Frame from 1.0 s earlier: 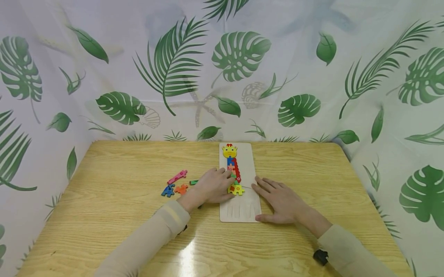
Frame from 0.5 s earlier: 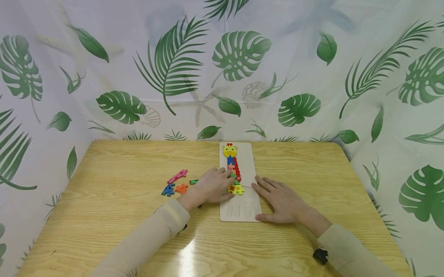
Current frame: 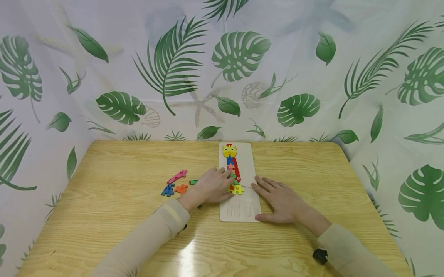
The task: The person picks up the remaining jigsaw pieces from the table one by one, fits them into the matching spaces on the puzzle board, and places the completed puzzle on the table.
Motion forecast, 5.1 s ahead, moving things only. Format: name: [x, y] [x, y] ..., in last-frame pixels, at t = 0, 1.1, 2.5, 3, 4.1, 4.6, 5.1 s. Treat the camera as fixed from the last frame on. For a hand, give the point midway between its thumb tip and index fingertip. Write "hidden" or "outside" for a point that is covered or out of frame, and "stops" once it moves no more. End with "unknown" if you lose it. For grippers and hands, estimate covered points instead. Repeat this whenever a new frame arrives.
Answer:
left hand: [239, 184] [237, 185] [221, 190] [215, 190] [196, 183] [187, 184] [181, 185]

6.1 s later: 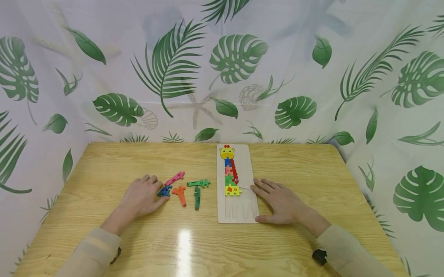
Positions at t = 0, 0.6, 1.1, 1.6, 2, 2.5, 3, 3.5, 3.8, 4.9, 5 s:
blue jigsaw piece: [165, 191] [165, 190] [164, 191] [164, 190] [169, 189] [175, 190] [181, 193] [186, 193] [188, 193] [203, 191] [205, 190]
left hand: [177, 188] [178, 187] [177, 187] [178, 187] [181, 186] [187, 186] [193, 188] [197, 189] [200, 189] [213, 187] [215, 186]

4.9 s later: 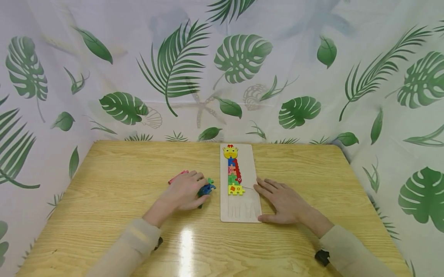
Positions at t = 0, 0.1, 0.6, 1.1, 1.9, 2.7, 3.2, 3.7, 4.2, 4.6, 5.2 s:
blue jigsaw piece: [207, 189] [209, 189] [217, 187] [223, 187] [232, 187] [239, 188] [240, 188] [243, 189] [245, 190] [248, 192] [249, 192]
left hand: [216, 186] [218, 185] [225, 185] [231, 184] [238, 184] [245, 184] [247, 184] [249, 186] [251, 187] stops

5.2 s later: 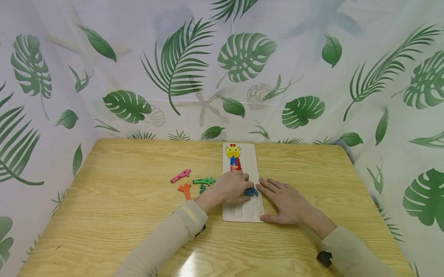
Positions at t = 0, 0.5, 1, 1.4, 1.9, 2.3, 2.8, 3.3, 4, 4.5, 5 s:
left hand: [256, 189] [257, 188] [256, 188] [256, 188] [256, 188] [256, 188] [256, 188] [248, 185] [232, 178] [221, 177] [212, 176]

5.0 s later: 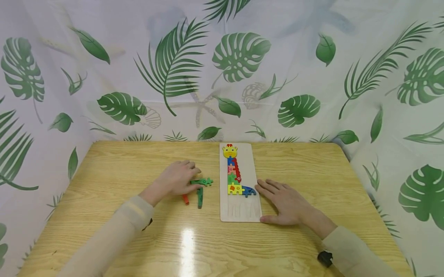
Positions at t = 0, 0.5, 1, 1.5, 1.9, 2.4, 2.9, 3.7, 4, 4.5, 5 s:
left hand: [209, 176] [201, 175] [197, 176] [195, 177] [191, 178] [188, 177] [186, 176] [184, 176] stops

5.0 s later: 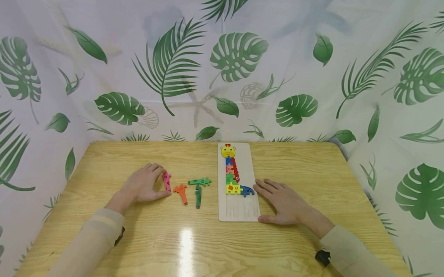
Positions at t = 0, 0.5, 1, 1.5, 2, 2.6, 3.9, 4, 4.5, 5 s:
long pink jigsaw piece: [167, 182] [167, 182] [171, 183] [177, 185] [184, 187] [191, 189] [208, 191] [209, 191] [218, 192] [225, 196]
left hand: [180, 177] [180, 179] [183, 179] [189, 181] [196, 182] [202, 185] [217, 186] [219, 186] [227, 187] [232, 191]

